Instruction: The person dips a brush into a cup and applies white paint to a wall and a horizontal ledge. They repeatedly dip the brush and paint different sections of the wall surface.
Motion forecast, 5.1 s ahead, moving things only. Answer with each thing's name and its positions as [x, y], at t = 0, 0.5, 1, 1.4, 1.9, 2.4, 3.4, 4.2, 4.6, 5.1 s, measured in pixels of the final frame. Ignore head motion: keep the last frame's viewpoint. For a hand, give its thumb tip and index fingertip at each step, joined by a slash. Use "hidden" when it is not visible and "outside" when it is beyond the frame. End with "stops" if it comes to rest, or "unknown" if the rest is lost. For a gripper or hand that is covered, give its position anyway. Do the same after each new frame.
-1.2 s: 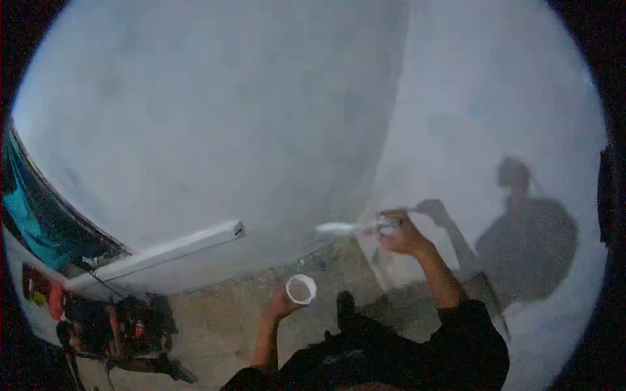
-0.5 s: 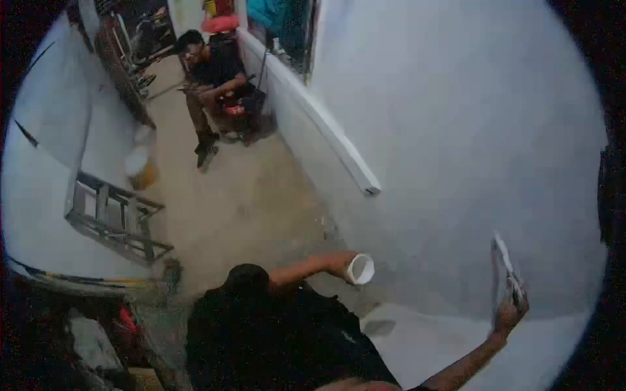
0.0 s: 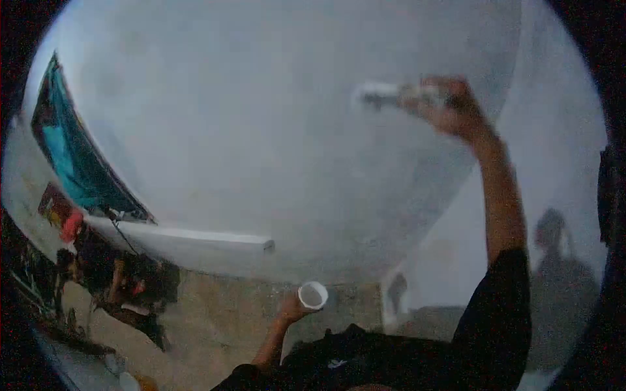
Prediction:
white plastic paint cup: [312, 296] [364, 220] [374, 201] [372, 203] [379, 157] hidden hidden hidden hidden [345, 247]
white paintbrush: [403, 95] [414, 50] [395, 127] [401, 39] [383, 53] [394, 84] [411, 34] [408, 145] [393, 181] [390, 169]
left hand: [320, 306]/[310, 282] [376, 226]/[362, 213] [386, 206]/[369, 197] [383, 204]/[365, 201] [390, 156]/[374, 157] unknown
right hand: [419, 105]/[412, 92] [428, 62]/[425, 48] [404, 135]/[396, 125] [407, 43]/[403, 37] [388, 61]/[386, 54] [401, 88]/[395, 85] [416, 46]/[413, 39] [413, 143]/[415, 144] [404, 172]/[404, 177] [406, 160]/[408, 165]

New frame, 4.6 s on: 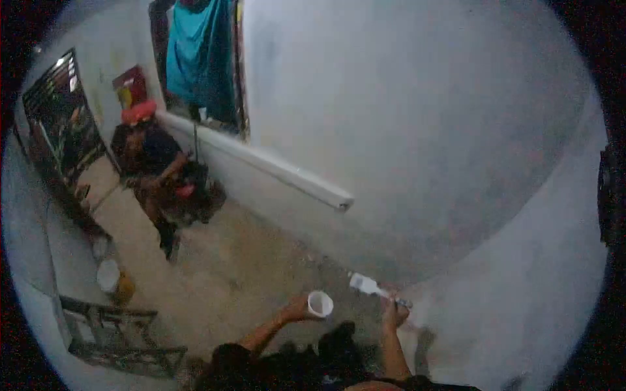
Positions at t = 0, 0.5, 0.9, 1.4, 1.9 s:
white plastic paint cup: hidden [280, 310] [315, 299] [304, 292] [329, 301]
white paintbrush: [378, 290] [366, 287] [343, 307] [323, 286] [347, 292]
right hand: [395, 291]/[393, 295] [388, 291]/[388, 297] [354, 300]/[357, 300] [435, 200]/[450, 214] [512, 208]/[513, 209]

